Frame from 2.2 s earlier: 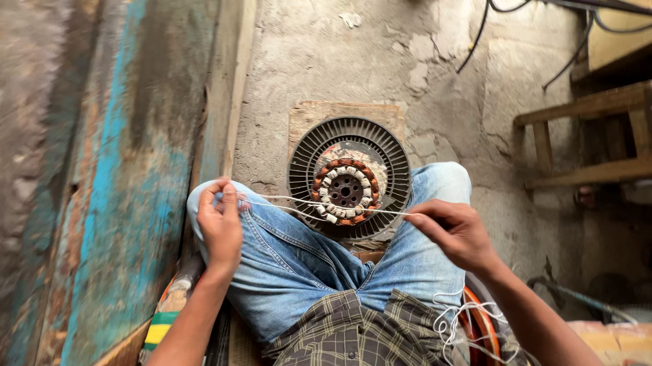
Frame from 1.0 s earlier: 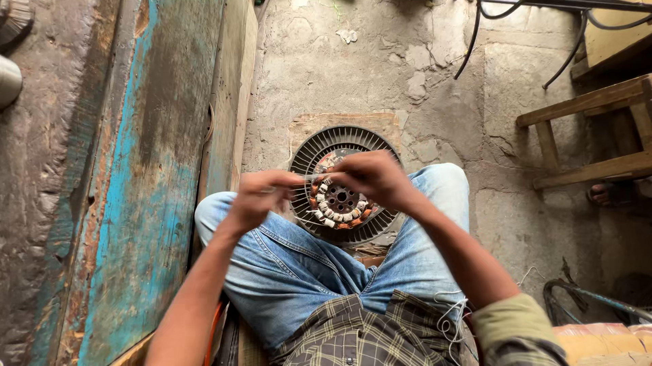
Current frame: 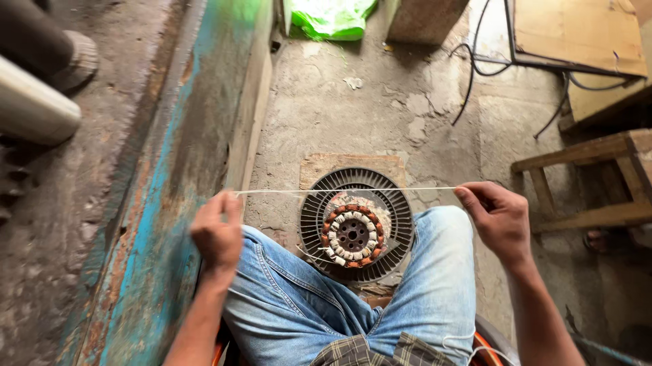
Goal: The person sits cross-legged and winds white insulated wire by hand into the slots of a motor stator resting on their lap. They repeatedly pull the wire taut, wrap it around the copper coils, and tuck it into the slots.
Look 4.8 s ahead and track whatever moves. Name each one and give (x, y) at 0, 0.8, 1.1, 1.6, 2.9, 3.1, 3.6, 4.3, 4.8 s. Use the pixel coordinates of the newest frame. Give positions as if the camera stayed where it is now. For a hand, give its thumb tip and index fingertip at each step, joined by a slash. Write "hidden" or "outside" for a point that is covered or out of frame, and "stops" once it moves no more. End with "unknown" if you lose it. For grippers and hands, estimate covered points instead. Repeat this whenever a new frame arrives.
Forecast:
white string-like insulated wire: (344, 189) (345, 208) (359, 230) (320, 213) (327, 210) (353, 219) (357, 218) (321, 208) (328, 231)
left hand: (232, 198)/(231, 192) (256, 215)/(240, 183) (341, 274)/(350, 241) (287, 230)/(269, 199) (230, 200)/(210, 189) (334, 263)/(327, 228) (337, 271)/(330, 230) (246, 198)/(223, 179) (290, 230)/(303, 229)
right hand: (460, 190)/(459, 185) (443, 212)/(441, 205) (352, 268)/(349, 265) (388, 240)/(386, 236) (427, 225)/(423, 221) (373, 261)/(370, 257) (375, 252)/(373, 246) (422, 217)/(421, 210) (361, 245)/(360, 239)

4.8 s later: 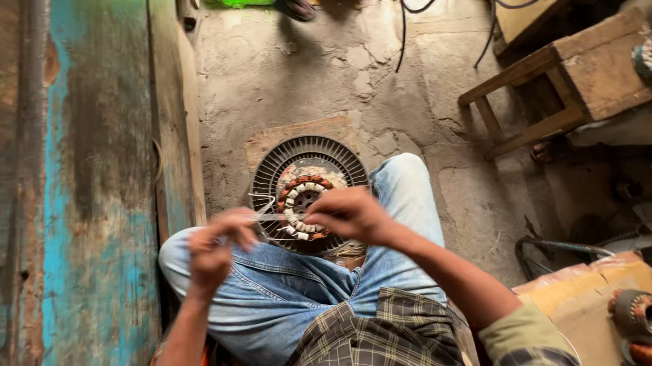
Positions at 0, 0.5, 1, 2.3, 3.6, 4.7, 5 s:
white string-like insulated wire: (275, 217) (281, 219) (271, 237) (280, 213) (320, 249) (312, 242) (302, 232)
left hand: (236, 226)/(249, 221) (265, 204)/(253, 181) (264, 228)/(266, 210) (285, 224)/(283, 208) (312, 254)/(311, 244) (305, 245)/(298, 243) (294, 238)/(289, 235)
right hand: (311, 222)/(309, 217) (329, 202)/(322, 196) (304, 215)/(298, 210) (294, 215)/(283, 212) (330, 254)/(329, 246) (330, 243)/(332, 237) (331, 225)/(332, 221)

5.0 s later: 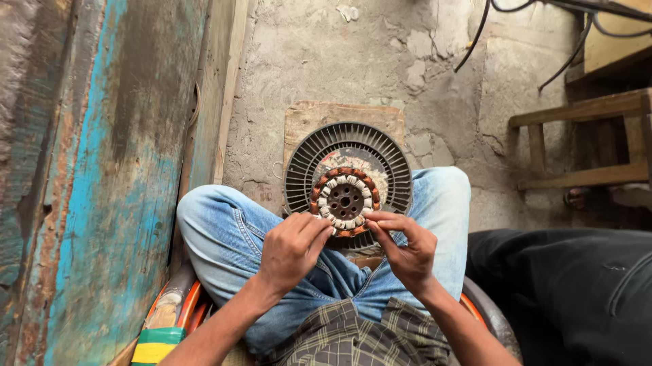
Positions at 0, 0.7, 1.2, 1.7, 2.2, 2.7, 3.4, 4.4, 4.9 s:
white string-like insulated wire: (341, 228) (342, 229) (343, 220) (324, 274) (322, 254) (481, 233) (380, 232) (359, 228) (479, 231)
left hand: (331, 232)/(327, 227) (334, 231)/(330, 225) (334, 240)/(344, 234) (346, 249)/(347, 238) (349, 283)/(357, 286) (328, 227)/(328, 240) (332, 231)/(329, 243) (334, 234)/(329, 244) (335, 246)/(331, 247)
right hand: (372, 229)/(376, 226) (364, 231)/(373, 232) (351, 221)/(354, 216) (324, 324)/(305, 307) (372, 283)/(358, 274) (595, 200)/(588, 197) (390, 240)/(398, 232) (365, 241)/(373, 230) (603, 209)/(603, 206)

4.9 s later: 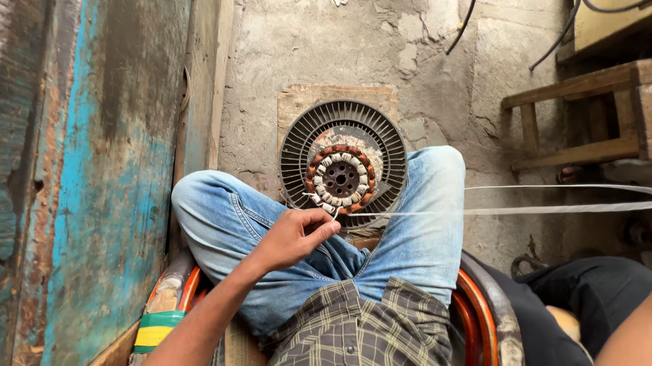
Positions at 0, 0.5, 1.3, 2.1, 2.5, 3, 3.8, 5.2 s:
white string-like insulated wire: (479, 211) (365, 222) (356, 210) (394, 221) (454, 224) (383, 224) (361, 220) (349, 222)
left hand: (337, 229)/(333, 232) (338, 224)/(335, 227) (332, 210)/(339, 213) (336, 225)/(335, 224) (332, 220)/(330, 220) (349, 272)/(350, 264) (351, 261)/(352, 263) (344, 249)/(352, 249)
right hand: (599, 188)/(600, 185) (383, 227)/(384, 222) (367, 227)/(369, 218) (453, 235)/(445, 228) (546, 195)/(546, 185) (419, 240)/(427, 236) (374, 234)/(383, 217) (354, 224)/(353, 213)

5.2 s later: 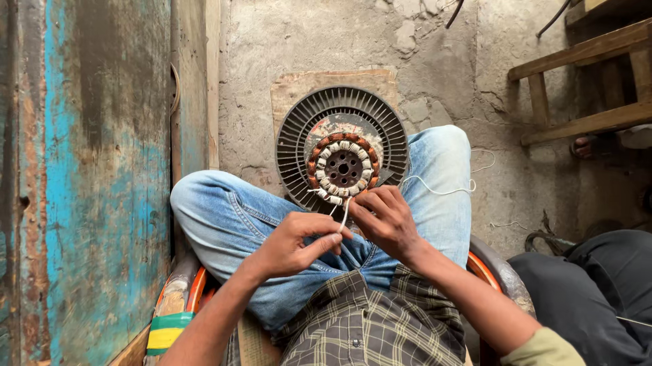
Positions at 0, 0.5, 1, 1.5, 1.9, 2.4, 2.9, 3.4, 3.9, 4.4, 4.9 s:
white string-like insulated wire: (345, 213) (350, 216) (360, 216) (338, 182) (342, 178) (341, 180) (353, 171) (358, 217) (345, 208) (381, 237) (416, 192)
left hand: (341, 241)/(349, 241) (351, 254)/(362, 251) (353, 242)/(361, 240) (328, 199)/(326, 186) (330, 210)/(338, 203) (327, 206)/(344, 191) (325, 205)/(341, 193) (322, 205)/(340, 193) (338, 209)/(341, 192) (362, 244)/(357, 236) (340, 230)/(332, 231)
right hand: (351, 215)/(348, 203) (339, 203)/(347, 198) (346, 224)/(345, 211) (350, 191)/(355, 186) (348, 172)/(360, 171) (345, 166)/(353, 165) (352, 221)/(358, 211) (352, 229)/(368, 216) (348, 221)/(344, 214) (398, 240)/(389, 244) (517, 154)/(506, 157)

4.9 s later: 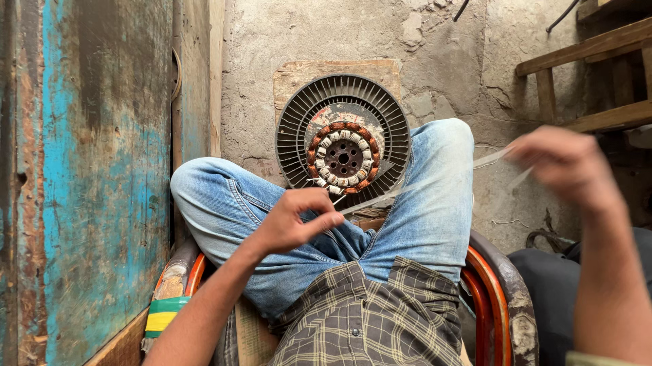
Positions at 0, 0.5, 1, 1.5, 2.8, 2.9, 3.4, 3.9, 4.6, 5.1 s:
white string-like insulated wire: (418, 185) (299, 138) (322, 172) (333, 117) (342, 166) (331, 152) (338, 183) (342, 177) (353, 142) (332, 154)
left hand: (340, 220)/(332, 221) (218, 135)/(220, 135) (284, 179)/(297, 170) (278, 158)/(260, 128) (303, 206)/(317, 204) (229, 154)/(242, 159) (321, 213)/(329, 204) (350, 239)/(357, 199) (281, 172)/(253, 132) (169, 144)/(171, 134)
right hand: (522, 149)/(510, 152) (376, 128)/(382, 123) (351, 173)/(348, 169) (400, 120)/(386, 115) (369, 196)/(370, 187) (414, 170)/(411, 161) (346, 211)/(350, 203) (352, 234)/(357, 223) (407, 200)/(407, 196) (475, 173)/(474, 168)

